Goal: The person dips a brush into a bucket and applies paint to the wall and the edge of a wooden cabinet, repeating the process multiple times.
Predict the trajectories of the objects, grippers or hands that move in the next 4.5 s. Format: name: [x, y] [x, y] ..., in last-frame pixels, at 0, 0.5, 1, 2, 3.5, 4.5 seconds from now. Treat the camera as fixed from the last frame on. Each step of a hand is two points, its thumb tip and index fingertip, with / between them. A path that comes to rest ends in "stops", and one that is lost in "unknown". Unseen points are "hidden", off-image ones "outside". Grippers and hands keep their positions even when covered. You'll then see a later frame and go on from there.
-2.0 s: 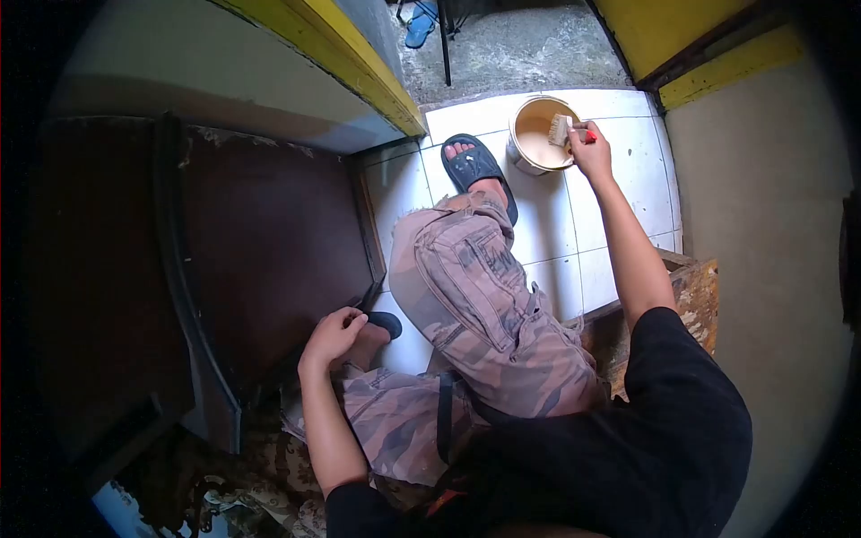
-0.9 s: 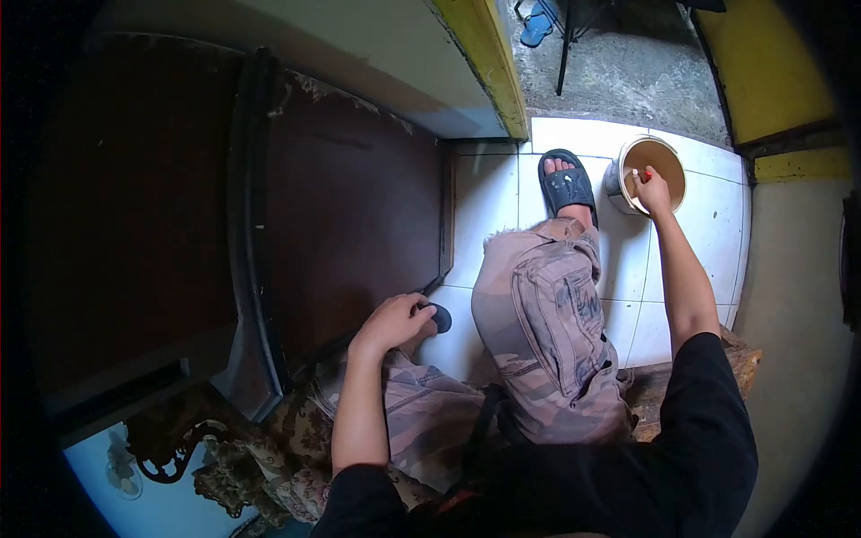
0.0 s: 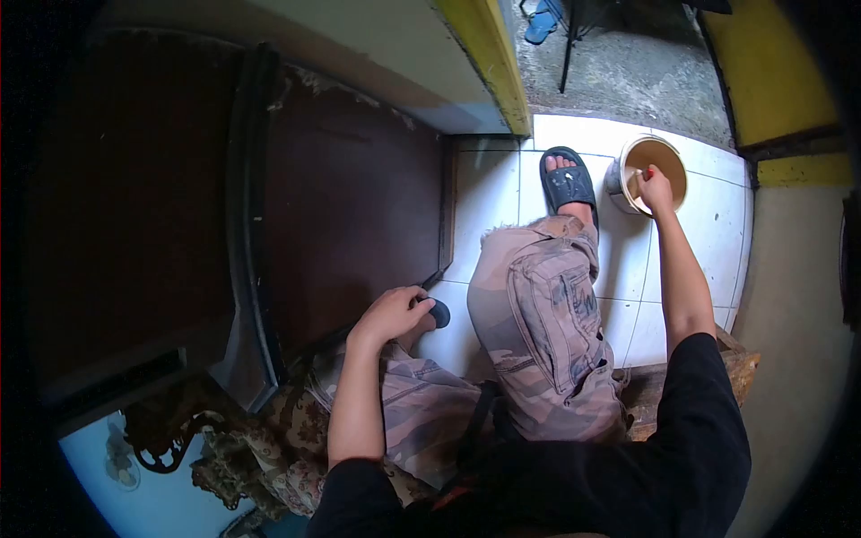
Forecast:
paintbrush with red-tipped handle: [638, 179] [641, 180] [636, 182] [634, 181] [646, 191] [651, 207]
left hand: [430, 302]/[423, 297] [428, 303]/[420, 296] [431, 303]/[425, 297] [433, 302]/[426, 298] [432, 302]/[425, 295] [423, 264]/[418, 262]
right hand: [638, 170]/[648, 176] [638, 169]/[645, 176] [637, 172]/[643, 178] [634, 172]/[642, 179] [650, 197]/[653, 198] [662, 205]/[660, 203]

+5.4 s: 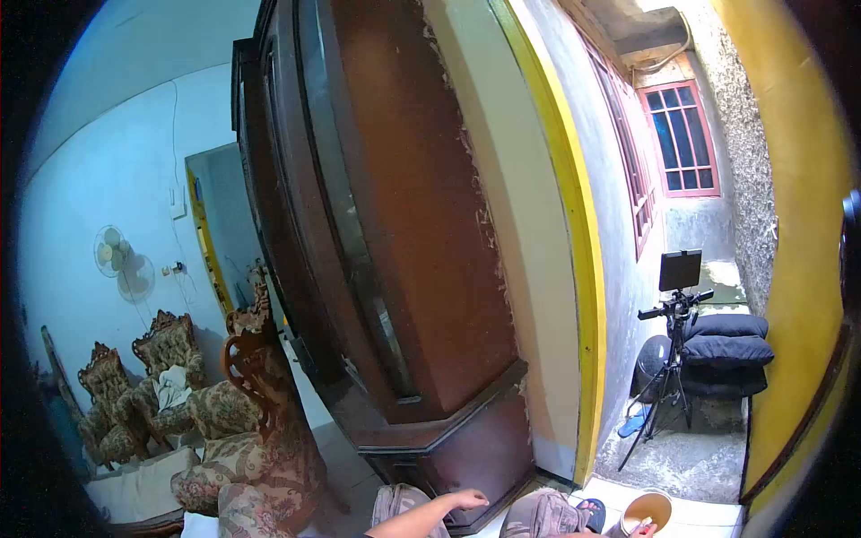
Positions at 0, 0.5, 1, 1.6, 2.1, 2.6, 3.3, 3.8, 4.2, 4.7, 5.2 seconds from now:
paintbrush with red-tipped handle: [642, 526] [642, 524] [642, 525] [642, 527] [633, 529] [643, 529] [642, 521] [625, 425] [541, 477] [555, 466] [562, 459]
left hand: [489, 502]/[486, 498] [492, 494]/[488, 491] [489, 490]/[486, 490] [503, 500]/[498, 498] [488, 501]/[483, 498] [481, 504]/[477, 500] [508, 484]/[506, 483] [494, 481]/[490, 482] [486, 482]/[481, 481] [491, 477]/[486, 475] [491, 479]/[489, 477]
right hand: [646, 520]/[650, 522] [649, 516]/[651, 521] [647, 520]/[646, 526] [637, 533]/[643, 528] [642, 532]/[638, 531] [643, 536]/[642, 536] [640, 530]/[639, 532] [626, 444]/[629, 437] [535, 486]/[538, 487] [550, 474]/[552, 474] [557, 467]/[560, 467]

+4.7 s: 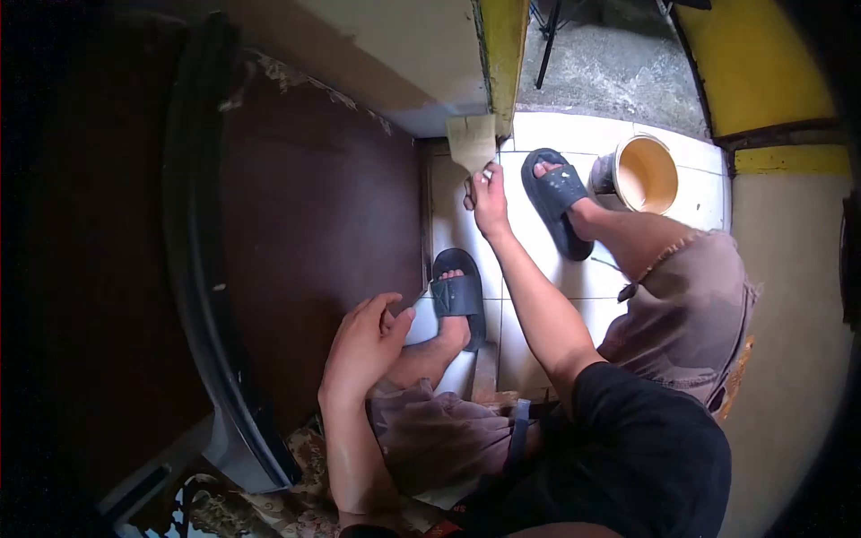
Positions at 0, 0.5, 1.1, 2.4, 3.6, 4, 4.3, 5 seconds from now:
paintbrush with red-tipped handle: [474, 152] [470, 127] [470, 120] [485, 153] [477, 142] [471, 129] [473, 132] [470, 145]
left hand: [409, 313]/[395, 300] [413, 314]/[402, 300] [416, 318]/[402, 302] [423, 327]/[410, 307] stops
right hand: [476, 173]/[478, 168] [472, 144]/[475, 141] [470, 139]/[476, 133] [482, 161]/[483, 170] [473, 149]/[474, 150] [467, 150]/[472, 151] [469, 156]/[475, 155] [471, 165]/[477, 160]

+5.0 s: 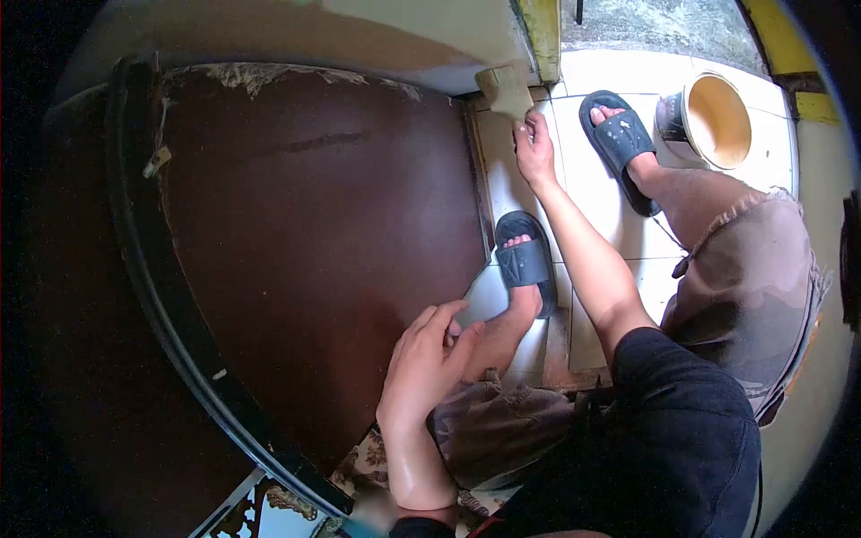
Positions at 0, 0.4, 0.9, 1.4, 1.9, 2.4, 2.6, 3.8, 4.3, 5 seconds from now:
paintbrush with red-tipped handle: [513, 101] [539, 114] [515, 99] [535, 108] [534, 108] [527, 105] [531, 110] [543, 116] [530, 104] [522, 107]
right hand: [518, 124]/[524, 116] [542, 129]/[547, 132] [515, 124]/[521, 121] [531, 125]/[536, 123] [531, 119]/[534, 126] [525, 113]/[526, 119] [530, 121]/[530, 124] [539, 128]/[542, 135] [521, 112]/[528, 116] [519, 117]/[523, 121]

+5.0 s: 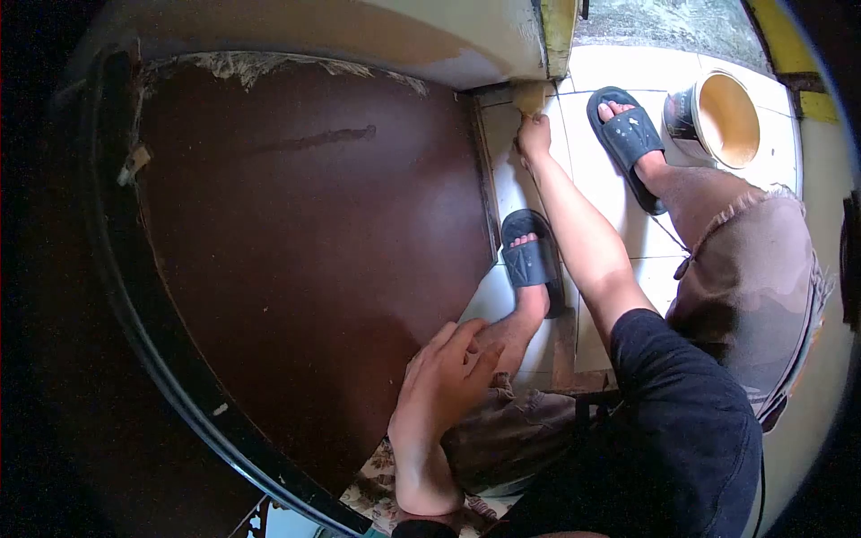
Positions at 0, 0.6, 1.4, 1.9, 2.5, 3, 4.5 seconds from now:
paintbrush with red-tipped handle: [529, 102] [510, 105] [512, 106] [507, 117] [466, 84] [512, 109] [487, 89]
right hand: [526, 113]/[530, 117] [509, 110]/[515, 111] [506, 114]/[509, 120] [504, 126]/[509, 126] [468, 120]/[472, 111] [512, 124]/[519, 117] [491, 110]/[496, 102]

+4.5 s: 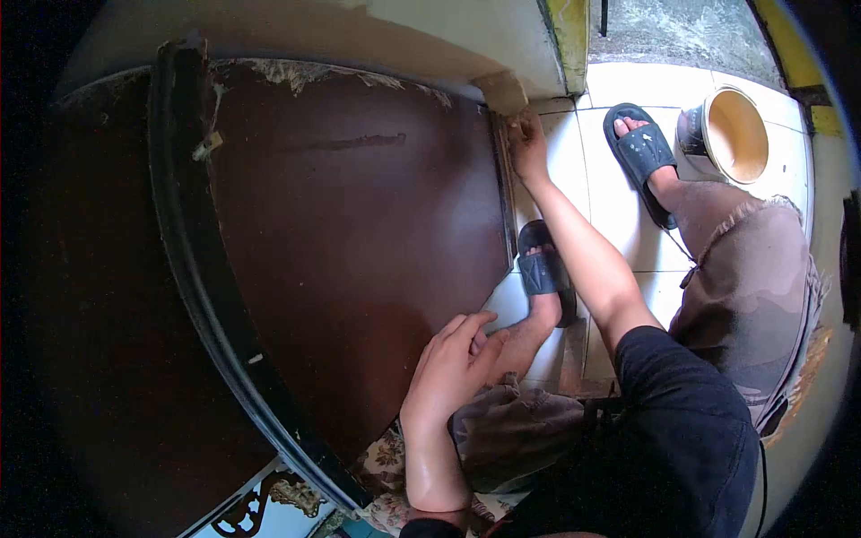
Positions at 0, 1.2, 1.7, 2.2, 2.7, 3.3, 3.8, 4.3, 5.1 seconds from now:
paintbrush with red-tipped handle: [509, 101] [505, 90] [545, 109] [488, 79] [548, 119] [512, 108] [512, 120] [497, 113] [519, 131]
left hand: [501, 336]/[492, 317] [494, 311]/[481, 291] [491, 310]/[478, 291] [490, 311]/[478, 293] [490, 307]/[480, 293] [493, 314]/[483, 298] [500, 322]/[488, 302] [504, 322]/[489, 303] [506, 326]/[491, 309]
right hand: [512, 121]/[517, 113] [510, 126]/[519, 117] [544, 128]/[549, 131] [502, 121]/[502, 123] [552, 133]/[557, 132] [521, 126]/[522, 116] [515, 140]/[522, 132] [501, 130]/[507, 125] [522, 146]/[528, 144]

